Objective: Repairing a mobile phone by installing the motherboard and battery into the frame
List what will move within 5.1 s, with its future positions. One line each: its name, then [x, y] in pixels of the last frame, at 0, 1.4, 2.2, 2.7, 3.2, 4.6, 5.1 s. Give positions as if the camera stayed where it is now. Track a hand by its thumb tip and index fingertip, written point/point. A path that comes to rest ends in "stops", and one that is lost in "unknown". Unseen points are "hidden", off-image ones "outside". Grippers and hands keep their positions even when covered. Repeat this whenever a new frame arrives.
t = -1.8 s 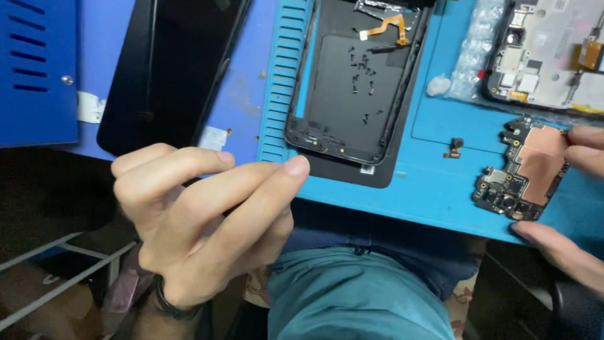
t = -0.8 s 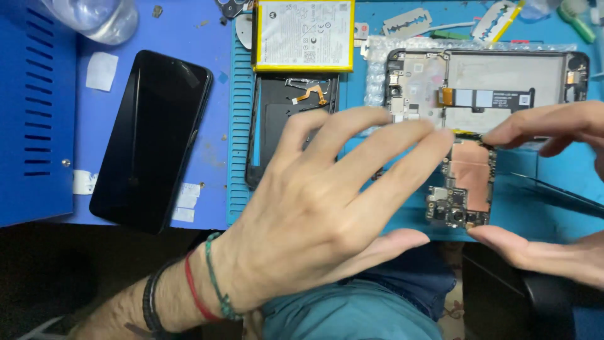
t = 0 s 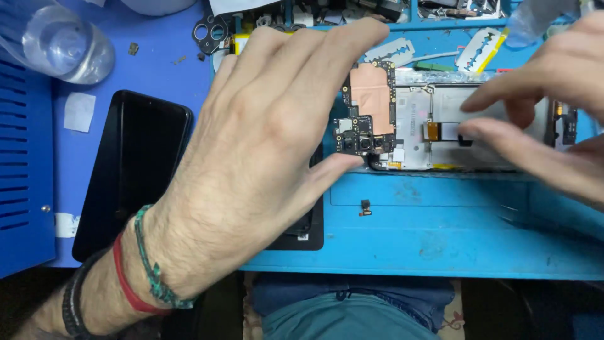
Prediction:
phone motherboard with copper shield: [367, 110] [385, 103] [382, 99] [397, 118] [400, 121] stops
black and orange flex cable: [451, 131] [492, 117] [474, 124] [465, 127] [459, 128] stops
left hand: [358, 177]/[375, 26] [388, 157]/[386, 15] [387, 164]/[383, 17] [399, 186]/[406, 51] [390, 187]/[412, 58] [395, 168]/[409, 46] [396, 162]/[417, 57]
right hand: [458, 133]/[469, 102] [433, 100]/[435, 90] [429, 83]/[431, 70] [436, 76]/[436, 68] [436, 76]/[435, 67] [445, 78]/[445, 75] [444, 82]/[445, 74]

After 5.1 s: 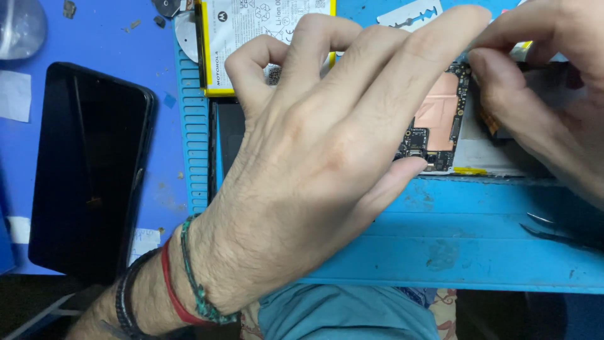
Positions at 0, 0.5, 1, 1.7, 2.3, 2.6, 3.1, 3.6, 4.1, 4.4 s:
phone motherboard with copper shield: [430, 121] [434, 125] [439, 125] [440, 128] [433, 131] [433, 131] [436, 174] [420, 178] [422, 171] [415, 158]
black and orange flex cable: [494, 125] [492, 127] [488, 129] [484, 127] [485, 129] [485, 129] [481, 132] [483, 143] [485, 142] [482, 130]
left hand: [412, 167]/[461, 35] [423, 167]/[466, 56] [434, 111]/[434, 77] [431, 144]/[445, 78] [450, 189]/[457, 72] [445, 198]/[456, 67] [446, 146]/[442, 164] [430, 132]/[443, 133] [355, 169]/[433, 141] [354, 184]/[439, 130]
right hand: [478, 59]/[480, 48] [476, 61]/[475, 43] [476, 59]/[477, 49] [473, 53]/[476, 54] [474, 52]/[479, 50] [476, 53]/[479, 52] [466, 51]/[470, 52] [462, 57]/[482, 53] [459, 55]/[461, 54] [466, 50]/[463, 48]

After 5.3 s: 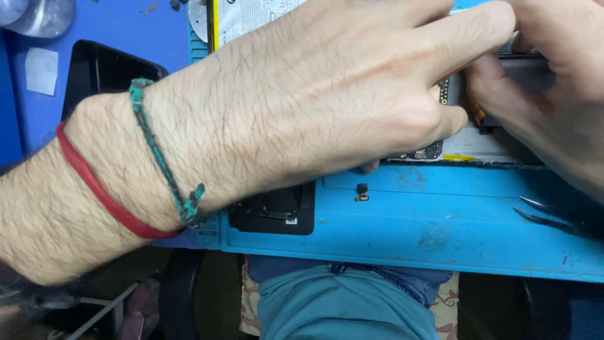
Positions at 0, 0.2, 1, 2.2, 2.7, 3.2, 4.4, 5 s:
phone motherboard with copper shield: [425, 149] [441, 103] [427, 98] [429, 135] [433, 142] [432, 138] [422, 119] [421, 136]
left hand: [452, 99]/[419, 97] [455, 99]/[414, 106] [422, 162]/[500, 125] [392, 157]/outside [392, 153]/outside [404, 146]/outside [420, 156]/[447, 111] [404, 196]/[442, 89]
right hand: [484, 38]/[500, 46] [487, 47]/[483, 51] [475, 33]/[475, 36] [461, 31]/[476, 19] [452, 36]/[473, 19] unknown

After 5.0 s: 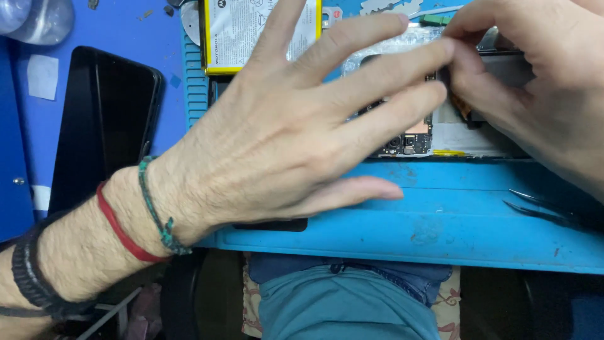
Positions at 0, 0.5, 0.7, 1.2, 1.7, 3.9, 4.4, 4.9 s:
phone motherboard with copper shield: [408, 130] [397, 106] [398, 107] [401, 106] [410, 107] [413, 103] [405, 97] [408, 107]
black and orange flex cable: [466, 110] [467, 111] [466, 112] [467, 112] [470, 113] hidden hidden [478, 117]
left hand: [394, 191]/[425, 83] [382, 150]/[364, 49] [378, 157]/[364, 51] [398, 157]/[360, 54] [405, 138]/[397, 70] [388, 177]/[380, 31] [391, 183]/[375, 44] [382, 197]/[376, 50]

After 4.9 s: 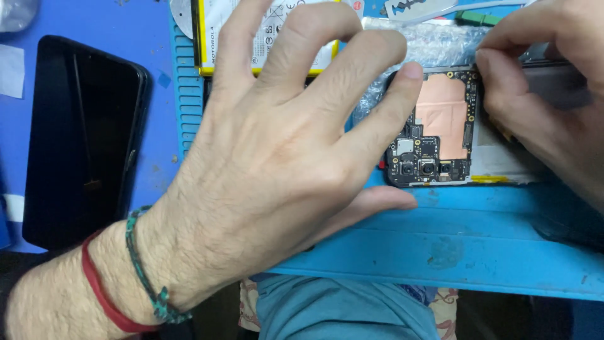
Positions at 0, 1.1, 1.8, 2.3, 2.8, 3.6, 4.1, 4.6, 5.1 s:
phone motherboard with copper shield: [434, 127] [435, 126] [432, 128] [434, 130] [436, 130] [459, 137] [463, 149] [456, 161] hidden
black and orange flex cable: [503, 131] hidden hidden hidden [525, 121] [523, 128] [527, 124] [525, 135] [540, 139]
left hand: [396, 218]/[405, 63] [343, 172]/[359, 149] [354, 140]/[366, 115] [390, 193]/[364, 95] [397, 162]/[366, 67] [457, 198]/[430, 134] [438, 187]/[400, 135] [455, 167]/[417, 123] [511, 139]/[473, 108]
right hand: [484, 57]/[484, 49] [486, 131]/[482, 98] [479, 134]/[487, 100] [443, 128]/[543, 155] [442, 128]/[529, 146] [475, 131]/[513, 149] [469, 107]/[505, 136] [481, 145]/[505, 157] [518, 142]/[494, 135]

